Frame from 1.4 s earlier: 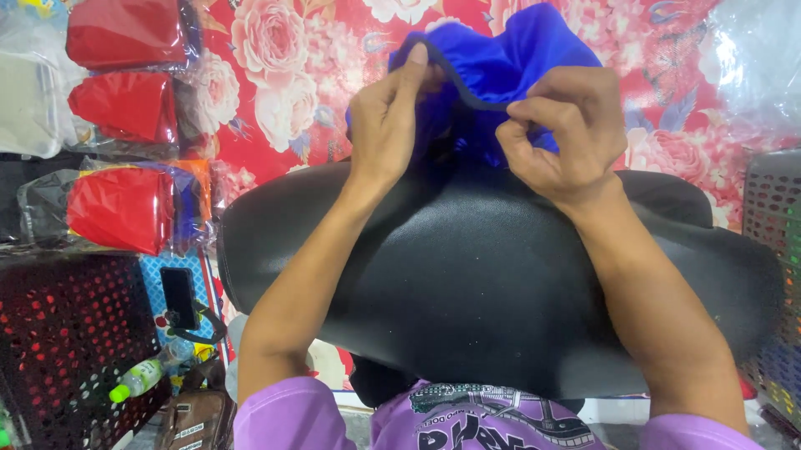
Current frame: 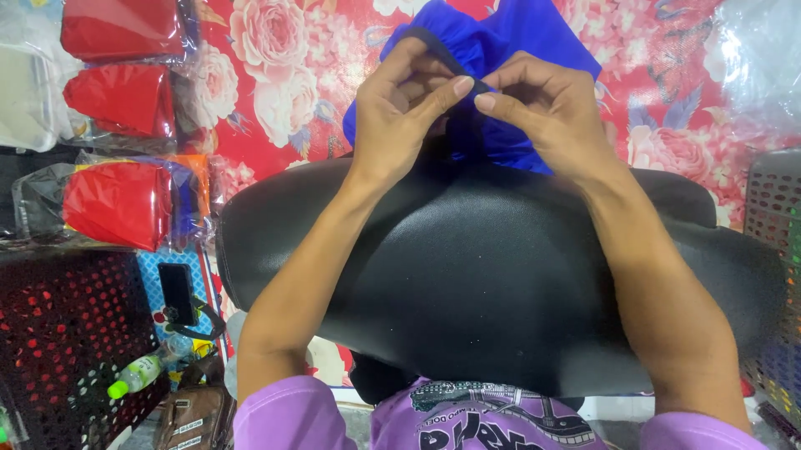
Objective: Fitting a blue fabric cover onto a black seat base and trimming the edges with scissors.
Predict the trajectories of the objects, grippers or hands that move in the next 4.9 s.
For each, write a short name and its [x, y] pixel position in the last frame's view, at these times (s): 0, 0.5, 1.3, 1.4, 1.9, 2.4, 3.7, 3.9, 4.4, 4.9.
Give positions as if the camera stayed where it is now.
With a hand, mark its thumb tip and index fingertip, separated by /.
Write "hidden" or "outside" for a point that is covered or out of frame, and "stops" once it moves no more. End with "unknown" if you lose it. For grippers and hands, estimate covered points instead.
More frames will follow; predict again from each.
blue fabric seat cover with black trim: [482, 72] [480, 72] [478, 73] [478, 74] [486, 81] [486, 82] [474, 85] [463, 114] [465, 121] [460, 120]
left hand: [469, 82]/[449, 71] [470, 88]/[452, 62] [471, 91]/[450, 70] [472, 92]/[448, 71] [469, 88]/[448, 77] [458, 76]/[438, 64] [419, 100]/[433, 62] [421, 92]/[442, 94] [432, 97]/[433, 120] [416, 91]/[426, 110]
right hand: [479, 100]/[480, 89] [483, 84]/[492, 85] [482, 82]/[489, 83] [484, 79]/[496, 87] [530, 50]/[533, 64] [536, 39]/[557, 18] [462, 115]/[481, 87] [471, 109]/[466, 109] [494, 118]/[512, 141] [489, 133]/[474, 121]

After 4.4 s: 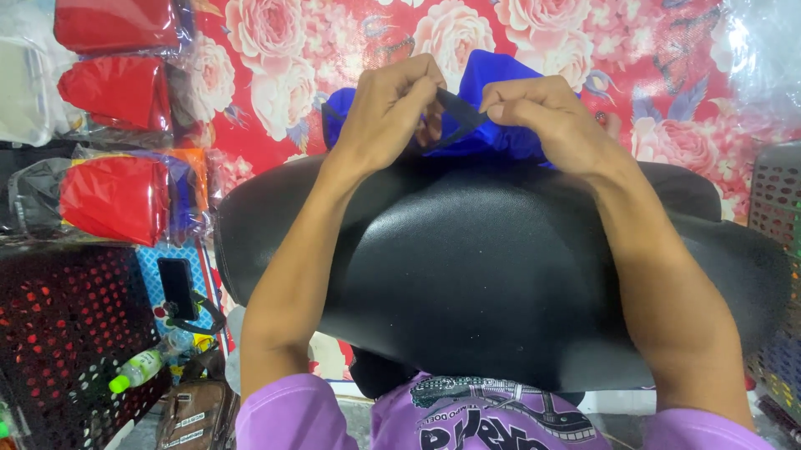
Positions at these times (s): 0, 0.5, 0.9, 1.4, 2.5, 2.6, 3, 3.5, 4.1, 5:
blue fabric seat cover with black trim: [466, 112] [460, 112] [485, 88] [479, 89] [476, 71] [477, 70] [481, 73] [464, 83] stops
left hand: [431, 87]/[433, 111] [414, 81]/[425, 100] [460, 102]/[431, 118] [450, 73]/[449, 83] [371, 35]/[369, 63] [369, 35]/[370, 64] [400, 54]/[404, 53] [402, 50]/[385, 76] [406, 55]/[413, 47] [424, 61]/[437, 64]
right hand: [495, 109]/[513, 133] [490, 124]/[474, 112] [522, 44]/[539, 60] [498, 78]/[514, 90] [602, 13]/[599, 39] [597, 12]/[594, 40] [560, 30]/[550, 27] [532, 34]/[576, 78] [516, 59]/[517, 46] [515, 63]/[518, 76]

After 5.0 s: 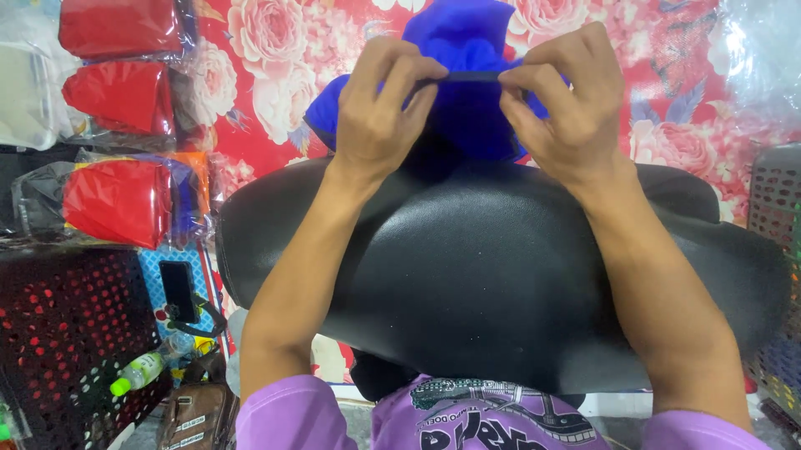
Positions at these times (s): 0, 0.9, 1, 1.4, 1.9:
blue fabric seat cover with black trim: [463, 85] [467, 71] stops
left hand: [422, 65]/[435, 68] [407, 56]/[404, 79] [408, 56]/[401, 83] [396, 47]/[393, 71] [381, 32]/[378, 53]
right hand: [511, 67]/[514, 79] [563, 33]/[555, 55] [559, 36]/[552, 55] [568, 35]/[563, 51] [588, 19]/[586, 36]

